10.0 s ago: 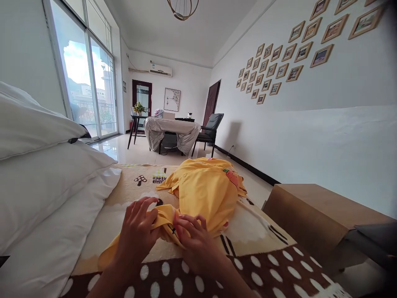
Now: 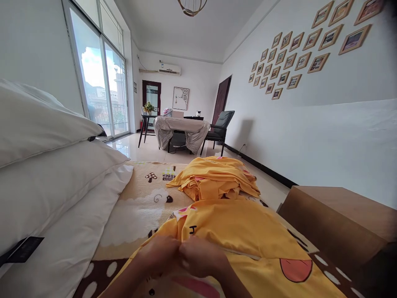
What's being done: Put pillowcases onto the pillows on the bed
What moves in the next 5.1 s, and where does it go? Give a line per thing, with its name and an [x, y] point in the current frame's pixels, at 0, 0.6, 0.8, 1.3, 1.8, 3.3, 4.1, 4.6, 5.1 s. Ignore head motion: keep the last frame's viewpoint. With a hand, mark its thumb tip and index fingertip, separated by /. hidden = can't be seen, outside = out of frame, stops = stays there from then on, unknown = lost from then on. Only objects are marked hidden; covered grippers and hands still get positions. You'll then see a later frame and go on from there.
yellow bunny-print pillowcase: [220, 255] [219, 255] [215, 253] [211, 255] [209, 256] [210, 258] [207, 258] [207, 257] [204, 256]
left hand: [173, 257]/[175, 260] [182, 238]/[186, 244] [172, 213]/[173, 212] [177, 228]/[170, 228] [163, 221]/[162, 218] [140, 196]/[142, 197] [138, 195]/[139, 193] [150, 195]/[144, 180] unknown
right hand: [181, 263]/[181, 265] [187, 217]/[180, 216] [191, 207]/[186, 208] [202, 201]/[200, 203] [200, 200]/[198, 203] [198, 206]/[199, 209] [206, 203]/[205, 196] [202, 208]/[202, 195] [199, 213]/[197, 202]

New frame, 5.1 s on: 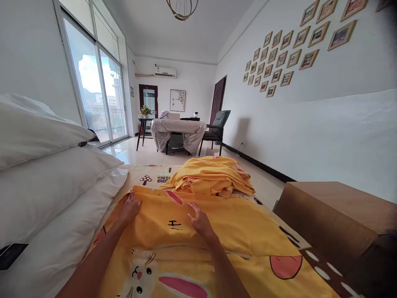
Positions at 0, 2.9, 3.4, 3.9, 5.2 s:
yellow bunny-print pillowcase: [197, 257] [189, 275] stops

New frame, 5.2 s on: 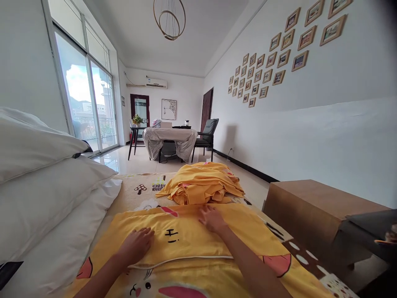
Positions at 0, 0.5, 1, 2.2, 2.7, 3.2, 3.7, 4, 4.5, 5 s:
left hand: [151, 237]/[157, 232] [175, 225]/[175, 217] [160, 220]/[161, 213] [126, 215]/[128, 210] [171, 225]/[170, 217] [128, 226]/[132, 215] [181, 221]/[180, 215] [166, 222]/[165, 215] [115, 229]/[118, 224] [175, 237]/[178, 227]

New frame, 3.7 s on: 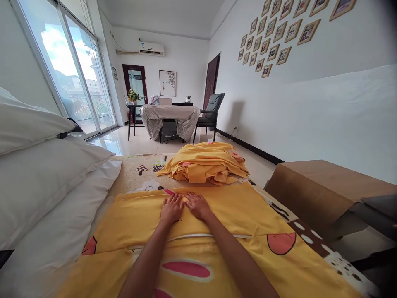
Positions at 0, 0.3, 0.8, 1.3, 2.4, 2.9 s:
left hand: [183, 202]/[182, 196] [168, 203]/[167, 195] [116, 211]/[120, 205] [177, 218]/[181, 208] [123, 224]/[127, 216] [162, 244]/[164, 248]
right hand: [186, 202]/[184, 195] [202, 200]/[201, 193] [242, 199]/[240, 192] [184, 221]/[181, 209] [268, 246]/[259, 231] [255, 242]/[249, 243]

